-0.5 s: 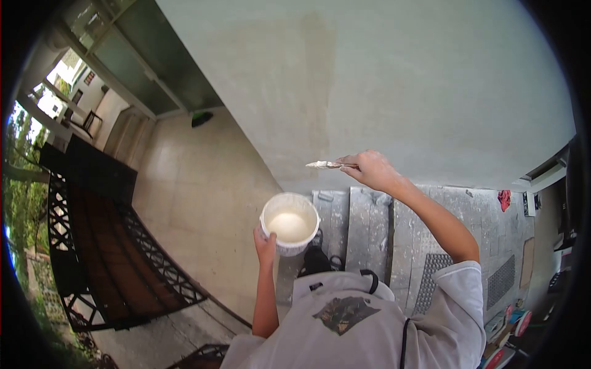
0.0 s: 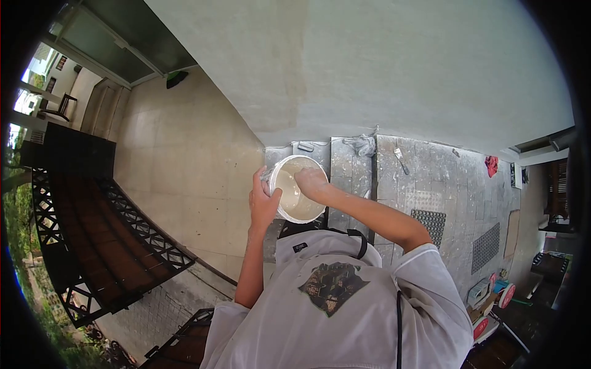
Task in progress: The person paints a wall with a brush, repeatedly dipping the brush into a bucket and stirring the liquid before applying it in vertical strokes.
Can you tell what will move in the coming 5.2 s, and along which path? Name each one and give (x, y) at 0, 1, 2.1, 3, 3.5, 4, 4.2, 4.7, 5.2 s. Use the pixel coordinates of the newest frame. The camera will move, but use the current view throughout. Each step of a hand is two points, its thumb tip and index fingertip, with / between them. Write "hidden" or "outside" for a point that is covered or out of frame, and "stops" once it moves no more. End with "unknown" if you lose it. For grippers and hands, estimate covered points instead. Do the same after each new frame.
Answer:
white plastic paint bucket: (298, 189) (297, 192) (300, 197) (312, 193) (310, 180) (299, 152) (290, 135) (248, 122) (223, 151)
paintbrush with wooden handle: (298, 187) (301, 191) (300, 185) (312, 178) (323, 179) (338, 138) (339, 81) outside (338, 29)
left hand: (277, 191)/(264, 169) (273, 196)/(264, 177) (277, 204)/(269, 188) (288, 199)/(282, 184) (283, 188)/(276, 173) (270, 161)/(261, 148) (262, 144)/(253, 130) (226, 133)/(216, 125) (210, 158)/(200, 154)
right hand: (302, 182)/(304, 180) (306, 199)/(306, 197) (310, 193)/(310, 192) (318, 188)/(318, 187) (336, 181)/(336, 181) (363, 142)/(354, 145) (369, 88)/(356, 91) outside (350, 41)/(348, 32)

